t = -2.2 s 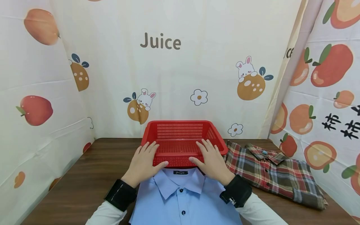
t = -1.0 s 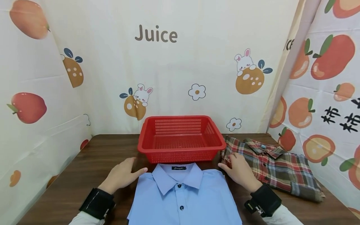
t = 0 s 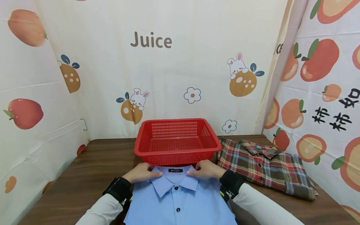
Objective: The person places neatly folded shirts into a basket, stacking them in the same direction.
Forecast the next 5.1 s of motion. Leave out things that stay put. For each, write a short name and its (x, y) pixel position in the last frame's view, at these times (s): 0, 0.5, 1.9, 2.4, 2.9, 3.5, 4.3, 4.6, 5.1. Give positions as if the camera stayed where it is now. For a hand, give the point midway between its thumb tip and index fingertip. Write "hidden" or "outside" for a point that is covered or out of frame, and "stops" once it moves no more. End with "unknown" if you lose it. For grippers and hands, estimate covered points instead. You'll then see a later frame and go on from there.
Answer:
folded light blue shirt: (179, 199) (179, 202) (179, 200) (179, 200) (177, 200) (179, 186) (176, 136) (175, 128) (177, 136)
left hand: (160, 170) (150, 179) (140, 194) (139, 199) (134, 197) (130, 174) (138, 127) (142, 120) (147, 128)
right hand: (194, 177) (203, 174) (218, 187) (218, 191) (221, 188) (228, 167) (210, 121) (207, 115) (203, 126)

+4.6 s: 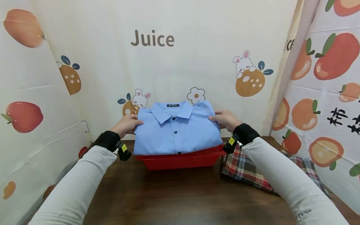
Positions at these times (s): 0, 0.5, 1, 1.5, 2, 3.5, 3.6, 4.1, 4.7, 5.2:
folded light blue shirt: (177, 131) (178, 139) (179, 143) stops
folded plaid shirt: (264, 173) (264, 173) (264, 173) (264, 173) (264, 173) (267, 196) (266, 198) (252, 205) (219, 207) (202, 206)
left hand: (142, 122) (148, 130) (149, 137) (157, 147) (158, 160) stops
right hand: (211, 116) (207, 128) (210, 132) (224, 136) (254, 165) (254, 199) (254, 202) (239, 212) (206, 217) (190, 218)

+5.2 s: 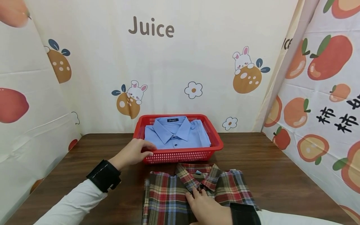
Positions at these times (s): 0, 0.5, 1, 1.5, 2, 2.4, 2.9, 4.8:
folded plaid shirt: (198, 199) (190, 197) (193, 195) (192, 194) (193, 195) (193, 194) (193, 194) (195, 196)
left hand: (154, 153) (155, 154) (142, 177) (144, 180) (153, 180) (148, 184) (146, 186) (151, 202)
right hand: (186, 212) (177, 211) (215, 177) (220, 175) (213, 177) (219, 178) (223, 177) unknown

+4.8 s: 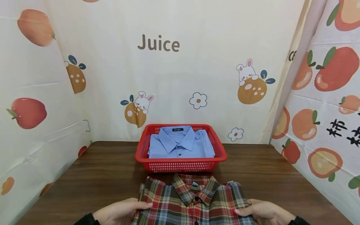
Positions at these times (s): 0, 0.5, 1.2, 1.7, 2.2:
folded plaid shirt: (196, 207) (196, 208) (191, 196) (183, 162) hidden
left hand: (152, 210) (149, 207) (133, 188) (136, 141) unknown

